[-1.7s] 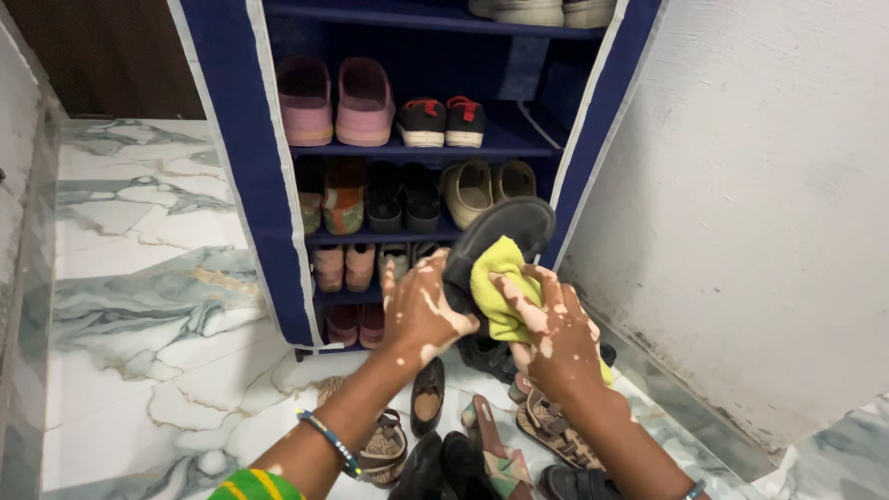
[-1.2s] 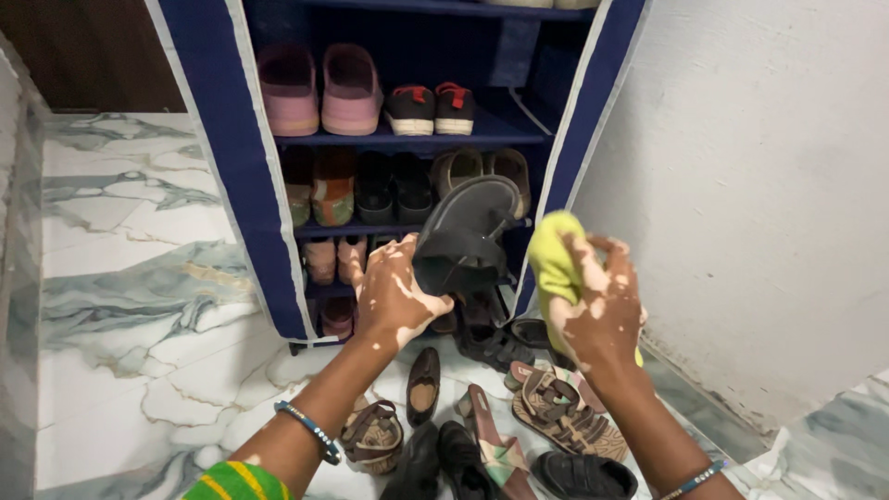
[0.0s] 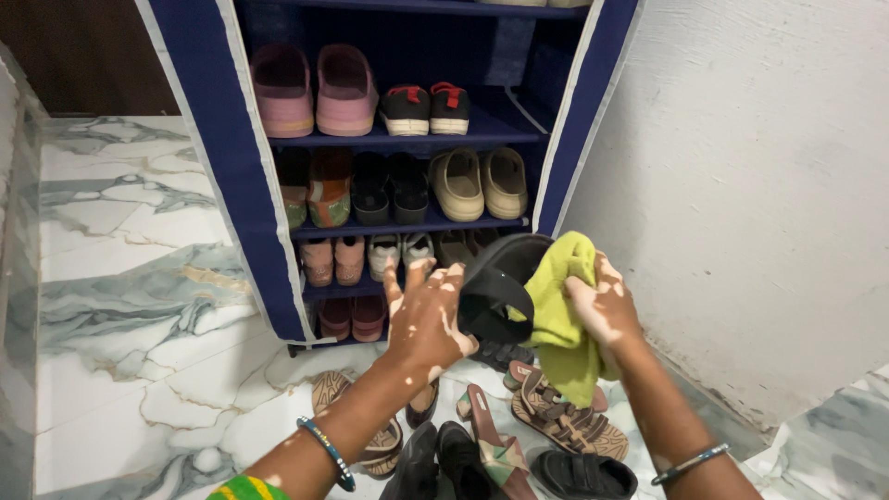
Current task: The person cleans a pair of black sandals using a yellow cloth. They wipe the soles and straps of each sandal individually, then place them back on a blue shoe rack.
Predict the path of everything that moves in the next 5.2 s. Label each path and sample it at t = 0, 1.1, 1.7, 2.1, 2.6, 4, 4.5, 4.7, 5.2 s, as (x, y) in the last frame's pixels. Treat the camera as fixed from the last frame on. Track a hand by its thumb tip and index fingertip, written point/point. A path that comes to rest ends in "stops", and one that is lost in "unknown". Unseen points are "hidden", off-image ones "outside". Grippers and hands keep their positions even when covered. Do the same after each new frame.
black toe-loop sandal: (503, 289) (479, 253) (438, 225) (445, 228) (447, 226) (445, 224) (465, 270) (473, 278) (464, 268)
yellow cloth: (565, 312) (506, 340) (511, 355) (497, 303) (487, 325) (480, 286) (577, 247) (570, 240) (544, 274)
left hand: (477, 343)/(460, 265) (473, 310)/(457, 269) (426, 244)/(418, 224) (445, 257)/(427, 234) (436, 255)/(423, 231) (437, 255)/(432, 236) (434, 281)/(443, 257) (442, 291)/(457, 259) (438, 282)/(449, 249)
right hand: (569, 278)/(570, 256) (518, 295)/(512, 266) (502, 329)/(486, 295) (491, 290)/(498, 248) (493, 332)/(477, 289) (506, 330)/(469, 284) (579, 276)/(578, 217) (573, 284)/(558, 219) (556, 304)/(524, 259)

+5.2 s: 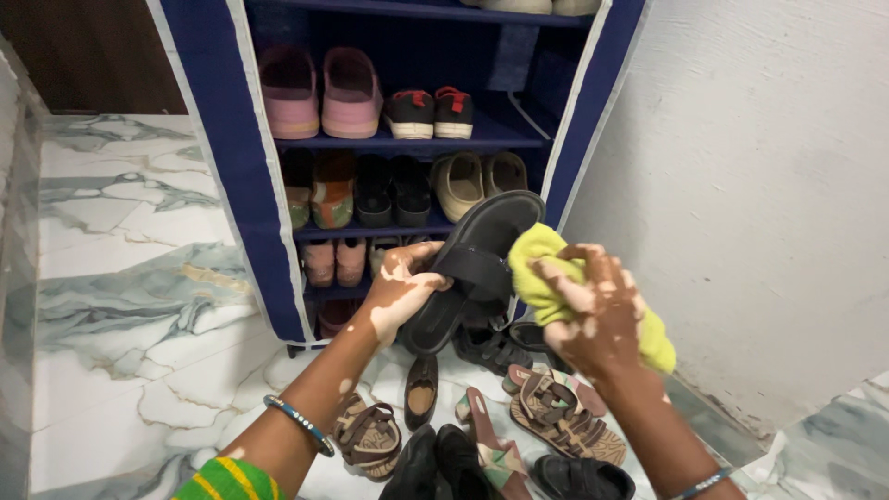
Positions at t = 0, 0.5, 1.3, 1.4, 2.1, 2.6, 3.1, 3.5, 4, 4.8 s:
black toe-loop sandal: (472, 269) (474, 272) (475, 275) (468, 271) (472, 274) (477, 290) (501, 313) (490, 299) (478, 250) (444, 273)
yellow cloth: (553, 278) (523, 337) (512, 347) (498, 347) (521, 288) (450, 246) (525, 265) (575, 307) (452, 368) (494, 349)
left hand: (447, 284)/(458, 251) (444, 286)/(453, 251) (446, 289)/(463, 253) (439, 285)/(451, 250) (439, 286)/(448, 252) (445, 305)/(452, 267) (458, 317)/(470, 271) (453, 304)/(465, 263) (448, 273)/(457, 236) (429, 288)/(430, 274)
right hand: (564, 307)/(534, 262) (515, 317)/(506, 276) (522, 331)/(508, 291) (520, 336)/(494, 287) (549, 321)/(532, 261) (549, 290)/(510, 245) (553, 290)/(536, 247) (608, 296)/(607, 254) (492, 342)/(477, 326) (523, 326)/(521, 312)

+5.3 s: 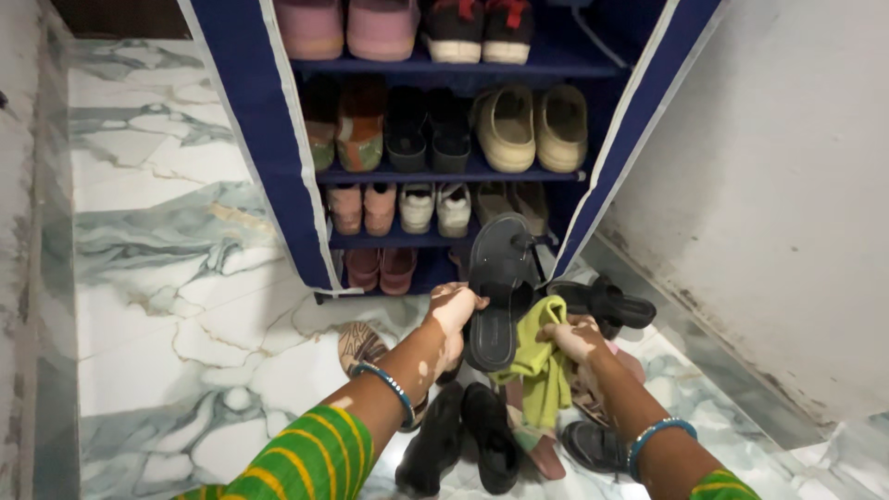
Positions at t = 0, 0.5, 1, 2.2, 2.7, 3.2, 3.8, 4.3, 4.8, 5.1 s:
black toe-loop sandal: (499, 290) (501, 304) (499, 300) (487, 163) (473, 120) (496, 46) outside outside outside outside
yellow cloth: (539, 356) (532, 365) (503, 380) stops
left hand: (486, 300)/(489, 287) (491, 310)/(487, 306) (491, 301)/(485, 302) (474, 196)/(462, 158) (463, 212)/(444, 138) (494, 142)/(480, 81) outside outside outside outside
right hand: (542, 334)/(546, 328) (533, 330)/(535, 330) (537, 314)/(532, 312) (516, 257)/(512, 225) (503, 225)/(515, 183) (476, 185)/(528, 86) outside outside outside outside

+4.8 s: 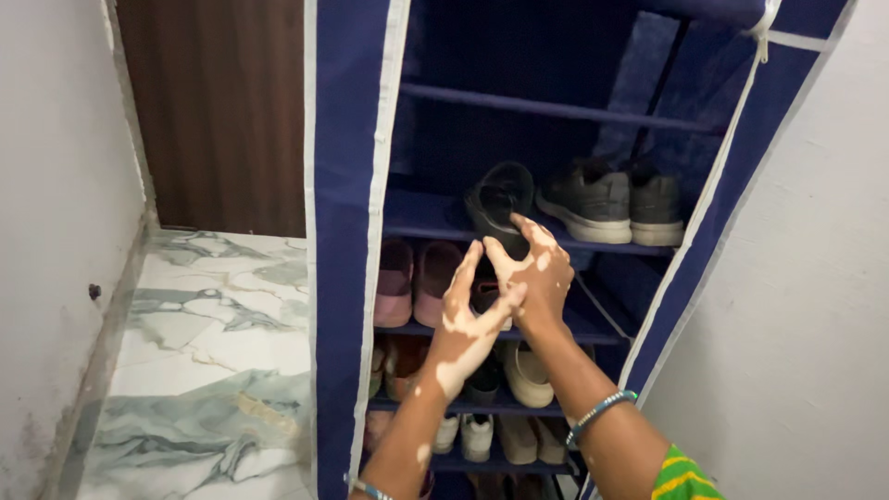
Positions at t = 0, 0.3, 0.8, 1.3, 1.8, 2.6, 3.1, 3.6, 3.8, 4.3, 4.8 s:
black toe-loop sandal: (501, 208) (496, 202) (494, 208) (494, 205) (486, 203) (485, 222) (485, 222) (485, 222) (485, 222) hidden hidden
left hand: (520, 293)/(475, 244) (510, 241)/(461, 215) (483, 227)/(471, 233) (485, 229)/(470, 216) (475, 237)/(467, 223) (510, 357)/(503, 324) outside/(588, 446) outside outside outside outside
right hand: (490, 238)/(516, 215) (483, 232)/(509, 212) (489, 240)/(506, 208) (489, 237)/(499, 205) (480, 238)/(503, 195) (568, 315)/(582, 290) (677, 481)/(678, 447) outside outside outside outside

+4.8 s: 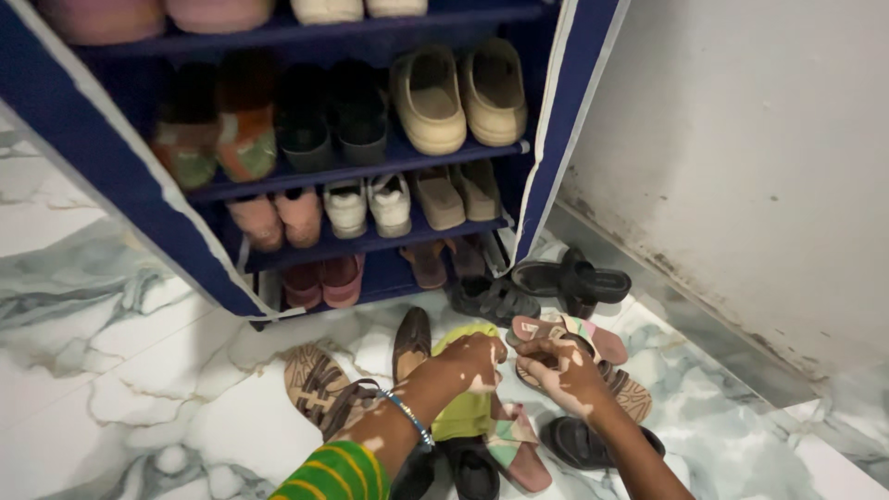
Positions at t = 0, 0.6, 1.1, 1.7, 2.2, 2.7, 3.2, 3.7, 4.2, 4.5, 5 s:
yellow cloth: (465, 396) (465, 396) (465, 396) (465, 396) (459, 374) (464, 363) (505, 328) (533, 332) (493, 311) (491, 311) (509, 327)
black toe-loop sandal: (571, 281) (571, 281) (571, 281) (556, 292) (535, 343) (522, 357) (501, 385) stops
left hand: (497, 380)/(500, 364) (518, 329)/(526, 321) (526, 307)/(520, 301) (509, 289)/(513, 268) (501, 359)/(474, 309) (459, 336)/(449, 310) (505, 292)/(505, 278) (483, 305)/(477, 306) (463, 280)/(480, 281) (436, 279)/(480, 289) (490, 328)/(499, 308)
right hand: (523, 364)/(522, 353) (543, 309)/(547, 301) (549, 292)/(562, 270) (564, 286)/(567, 276) (507, 377)/(535, 352) (496, 390)/(500, 376) (525, 344)/(537, 321) (573, 306)/(584, 310) (473, 354)/(472, 331) (477, 346)/(469, 325) (482, 363)/(503, 294)

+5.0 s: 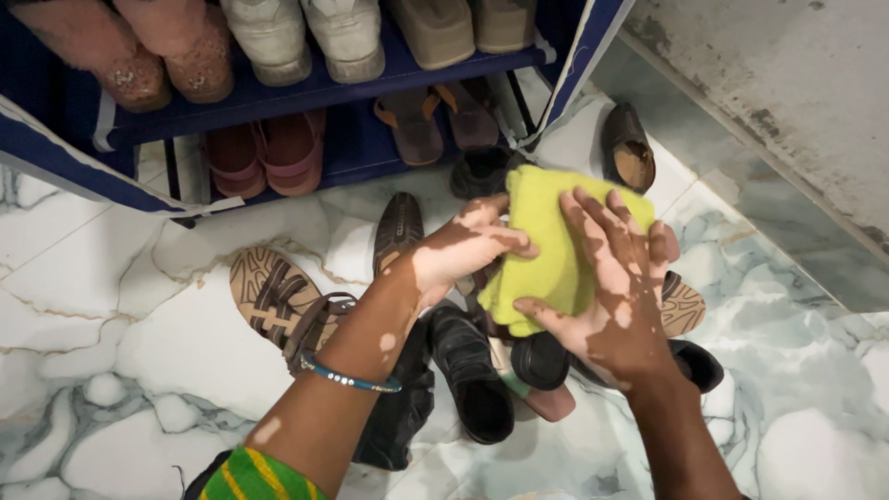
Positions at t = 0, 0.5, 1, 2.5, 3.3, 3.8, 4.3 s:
yellow cloth: (563, 247) (571, 277) (663, 237) (542, 241) (508, 342) (610, 321) (550, 282)
black toe-loop sandal: (540, 350) (540, 350) (540, 350) (497, 314) (490, 315) (507, 322) (531, 328)
left hand: (533, 249)/(543, 215) (538, 314)/(583, 229) (617, 259)/(597, 241) (470, 263)/(490, 264) (414, 270)/(502, 296) (500, 290)/(508, 272) (530, 279)/(538, 268)
right hand: (521, 305)/(569, 197) (562, 305)/(581, 248) (655, 239)/(659, 216) (552, 267)/(563, 207) (536, 373)/(516, 323) (625, 341)/(619, 283) (576, 315)/(554, 267)

